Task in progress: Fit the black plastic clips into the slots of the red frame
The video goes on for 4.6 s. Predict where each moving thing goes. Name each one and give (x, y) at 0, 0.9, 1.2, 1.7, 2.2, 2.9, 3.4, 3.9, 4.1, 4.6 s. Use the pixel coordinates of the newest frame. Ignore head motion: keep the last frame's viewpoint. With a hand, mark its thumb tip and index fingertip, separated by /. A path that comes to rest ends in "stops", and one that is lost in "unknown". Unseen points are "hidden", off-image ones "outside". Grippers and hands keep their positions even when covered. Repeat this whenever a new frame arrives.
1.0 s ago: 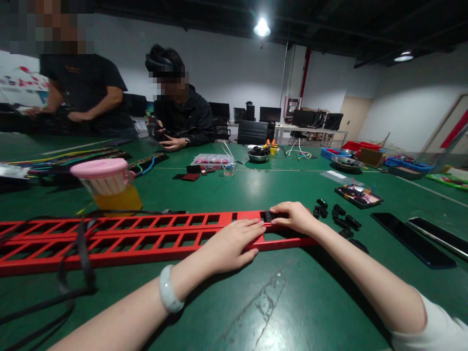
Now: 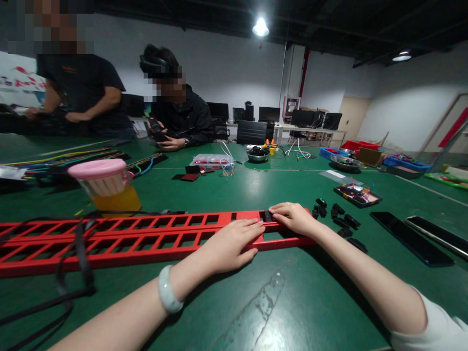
black plastic clip: (315, 212) (315, 212) (315, 212) (315, 212) hidden hidden (319, 202) (287, 201) (281, 206) (282, 208)
right hand: (275, 216)/(268, 214) (274, 218)/(266, 215) (273, 218)/(265, 217) (275, 228)/(268, 213) (295, 207)/(284, 198) unknown

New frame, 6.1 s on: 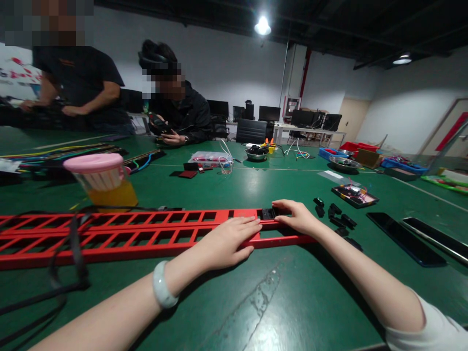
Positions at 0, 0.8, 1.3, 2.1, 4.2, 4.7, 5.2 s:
black plastic clip: (320, 210) (320, 210) (320, 210) (320, 210) hidden (312, 202) (307, 203)

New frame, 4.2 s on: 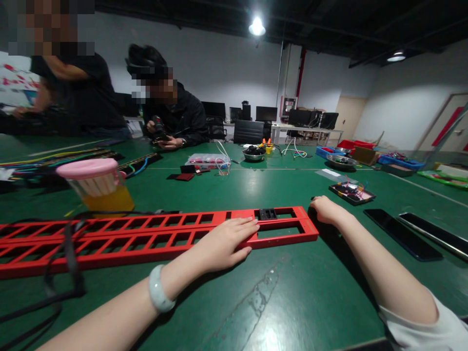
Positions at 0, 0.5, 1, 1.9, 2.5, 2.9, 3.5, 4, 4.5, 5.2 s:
black plastic clip: hidden (309, 201) (304, 203) (284, 203) (283, 209) (281, 211) (279, 212) stops

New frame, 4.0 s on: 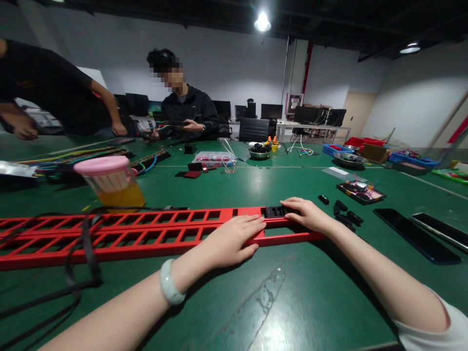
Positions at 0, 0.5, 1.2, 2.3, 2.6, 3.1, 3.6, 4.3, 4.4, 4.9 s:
black plastic clip: (323, 199) (323, 199) (323, 199) (323, 199) (323, 199) (321, 199) (319, 200) (312, 194) (312, 194) (297, 200)
right hand: (287, 216)/(279, 204) (287, 216)/(279, 206) (287, 217)/(279, 206) (287, 217)/(278, 206) (288, 217)/(278, 205) (313, 200)/(311, 191) (320, 203)/(318, 203) (313, 194)/(309, 194) (310, 196)/(309, 192) (291, 208)/(294, 198)

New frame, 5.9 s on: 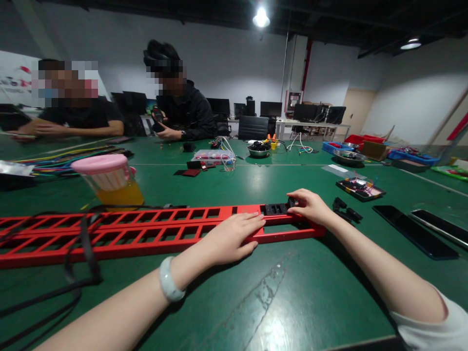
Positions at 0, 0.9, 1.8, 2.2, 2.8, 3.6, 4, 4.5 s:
right hand: (289, 211)/(286, 197) (289, 213)/(284, 202) (290, 215)/(283, 205) stops

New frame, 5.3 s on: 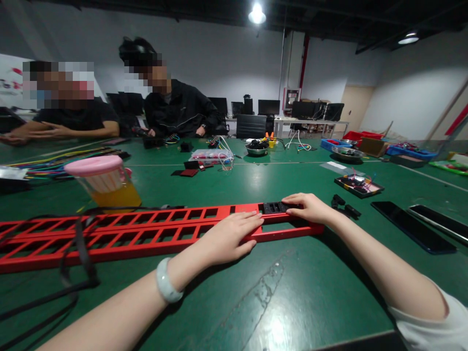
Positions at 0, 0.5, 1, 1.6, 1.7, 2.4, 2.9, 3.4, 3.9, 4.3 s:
black plastic clip: (335, 203) (335, 203) (335, 203) (335, 203) (335, 203) (335, 203) (333, 202) (331, 202) (329, 202) (324, 196)
right hand: (288, 213)/(281, 203) (289, 212)/(281, 204) (289, 211)/(281, 203) (289, 212)/(281, 203) (289, 212)/(281, 203) (290, 207)/(283, 203) (326, 203)/(316, 195) (339, 197)/(335, 188) (340, 203)/(325, 201) (325, 203)/(320, 194)

